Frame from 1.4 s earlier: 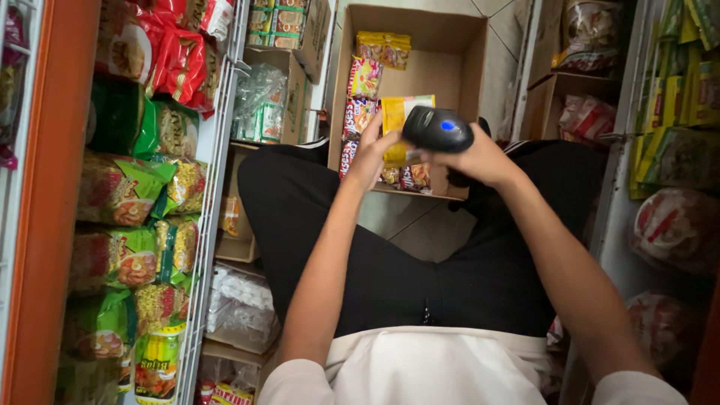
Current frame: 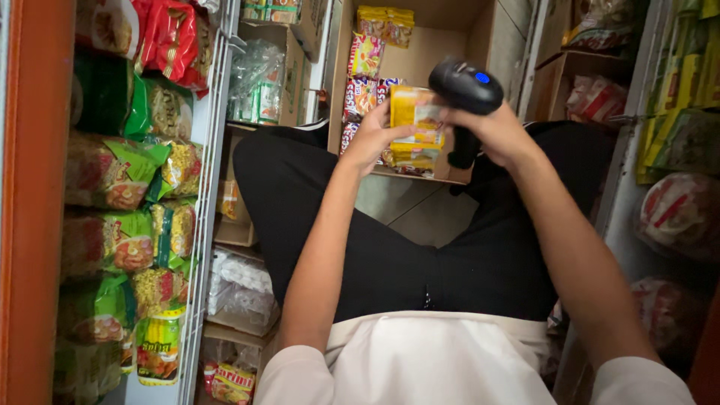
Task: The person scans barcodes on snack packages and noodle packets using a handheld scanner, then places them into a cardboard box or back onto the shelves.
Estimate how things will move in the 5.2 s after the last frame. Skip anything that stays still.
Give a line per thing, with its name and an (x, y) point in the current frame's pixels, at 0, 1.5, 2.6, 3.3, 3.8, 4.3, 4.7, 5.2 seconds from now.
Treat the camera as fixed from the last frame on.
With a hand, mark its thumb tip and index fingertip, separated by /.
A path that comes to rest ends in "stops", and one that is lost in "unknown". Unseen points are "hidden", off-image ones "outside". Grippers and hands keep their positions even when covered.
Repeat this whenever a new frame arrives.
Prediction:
black handheld barcode scanner: (466, 90) (447, 127) (473, 88) (510, 53) (439, 74) (448, 88) (448, 74) (446, 112)
strip of yellow Masako seasoning sachets: (415, 119) (391, 103) (414, 116) (396, 87) (392, 73) (397, 61) (398, 58) (389, 55)
left hand: (413, 128)/(412, 97) (393, 106)/(392, 89) (402, 105)/(405, 98) (390, 84)/(383, 71) (390, 91)/(384, 77) (398, 92)/(390, 55) (404, 89)/(387, 53) (361, 62)/(358, 30)
right hand: (442, 122)/(440, 102) (468, 143)/(455, 116) (439, 119)/(444, 107) (461, 85)/(465, 74) (422, 84)/(424, 96) (448, 87)/(440, 89) (454, 81)/(445, 83) (438, 65)/(409, 88)

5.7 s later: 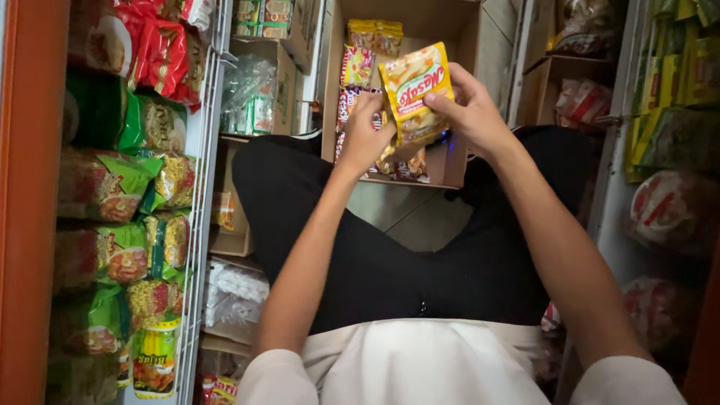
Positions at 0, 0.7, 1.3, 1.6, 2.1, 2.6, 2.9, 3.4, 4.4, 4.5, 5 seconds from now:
strip of yellow Masako seasoning sachets: (417, 92) (409, 80) (324, 92) (328, 99) (404, 98) (424, 92) (403, 97) (354, 89) (419, 113) (415, 113) (394, 114)
left hand: (391, 118)/(387, 98) (405, 106)/(402, 94) (287, 78)/(284, 61) (286, 82)/(280, 69) (373, 91)/(362, 76) (417, 116)/(411, 101) (405, 112)/(401, 98) (357, 90)/(351, 78) (403, 117)/(412, 108) (412, 120)/(413, 111) (396, 118)/(394, 106)
right hand: (428, 97)/(425, 74) (412, 86)/(436, 52) (404, 158)/(406, 139) (415, 142)/(415, 137) (445, 94)/(451, 61) (445, 70)/(465, 48) (429, 79)/(425, 71) (398, 152)/(397, 127) (431, 93)/(443, 77) (437, 88)/(450, 73) (415, 99)/(414, 89)

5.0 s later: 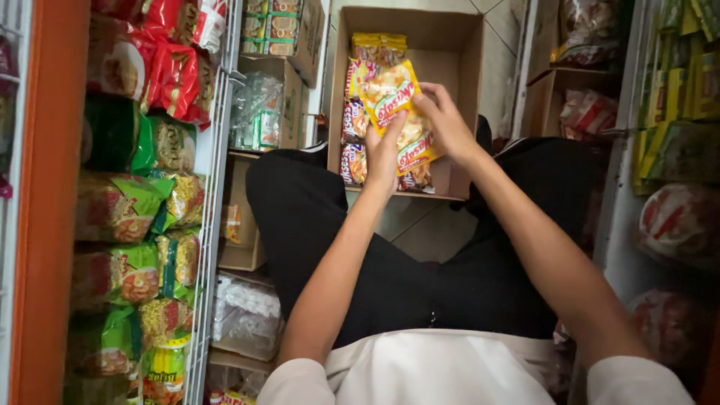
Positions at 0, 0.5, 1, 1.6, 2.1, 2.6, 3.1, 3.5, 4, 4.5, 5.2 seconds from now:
strip of yellow Masako seasoning sachets: (397, 113) (422, 142) (453, 124) (648, 112) outside hidden hidden hidden hidden hidden hidden
left hand: (399, 116)/(397, 105) (393, 119)/(379, 94) (433, 124)/(427, 106) (623, 93)/(623, 77) outside unknown
right hand: (418, 98)/(416, 87) (441, 155)/(440, 136) (476, 117)/(479, 97) (702, 130)/outside outside unknown

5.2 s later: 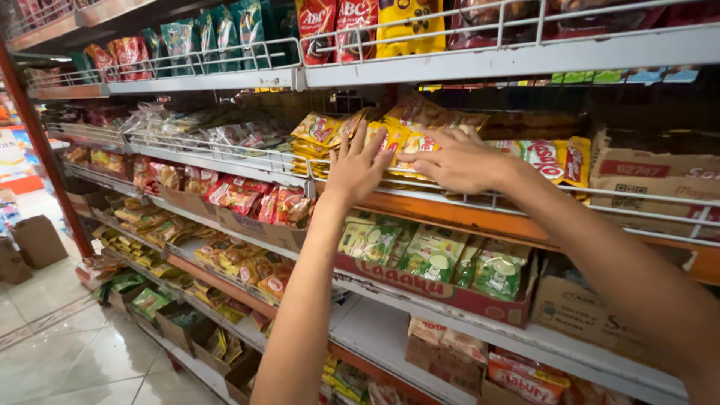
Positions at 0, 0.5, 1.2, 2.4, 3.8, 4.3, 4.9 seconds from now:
left hand: (390, 154)/(382, 128) (374, 147)/(362, 119) outside outside outside outside outside
right hand: (415, 165)/(397, 159) (392, 165)/(389, 135) outside outside outside outside outside

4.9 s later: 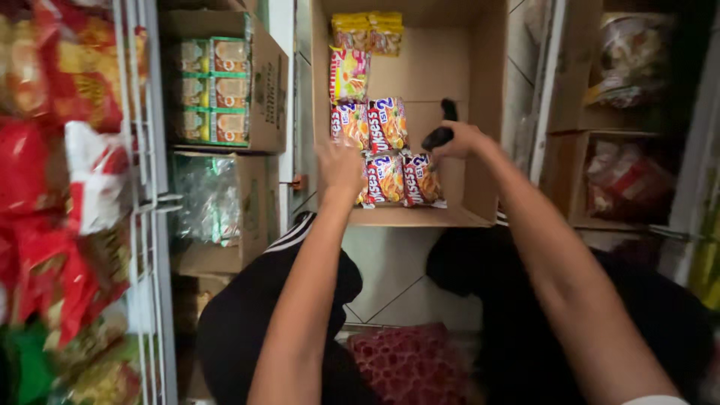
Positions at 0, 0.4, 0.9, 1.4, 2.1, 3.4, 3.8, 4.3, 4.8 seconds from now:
black handheld barcode scanner: (442, 132) hidden hidden (431, 103) (438, 104) hidden hidden hidden hidden
pink and yellow Sarimi noodle packet: (350, 74) (350, 74) (350, 74) (351, 59) (373, 73) (404, 211) (341, 179) (294, 159) (376, 235)
left hand: (363, 170)/(354, 135) (459, 163)/(447, 89) (362, 85)/(346, 67) (363, 99)/(354, 91) (375, 94)/(363, 84) (349, 207)/(345, 150) (369, 189)/(323, 138) (345, 167)/(277, 127) (393, 228)/(416, 205)
right hand: (433, 155)/(434, 135) (446, 149)/(440, 140) (438, 159)/(439, 131) (453, 152)/(461, 121) (449, 156)/(459, 130) (444, 178)/(442, 139) (429, 190)/(435, 181) (427, 227)/(429, 208) (435, 171)/(420, 165)

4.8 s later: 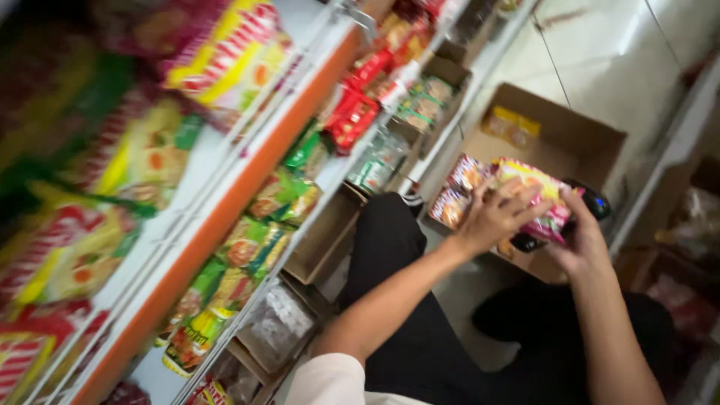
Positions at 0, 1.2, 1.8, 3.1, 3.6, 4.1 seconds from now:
black handheld barcode scanner: (585, 205) (387, 137) (314, 139) (284, 144) (320, 148) (478, 173)
pink and yellow Sarimi noodle packet: (533, 200) (230, 129) (201, 107) (188, 105) (221, 104) (159, 106)
left hand: (520, 215)/(550, 202) (237, 190)/(166, 167) (205, 146)/(134, 110) (208, 160)/(172, 107) (227, 159)/(195, 113) (421, 132)/(424, 115)
right hand: (566, 190)/(551, 187) (348, 165)/(360, 144) (276, 172)/(295, 160) (261, 174)/(266, 171) (309, 181)/(313, 171) (474, 199)/(486, 178)

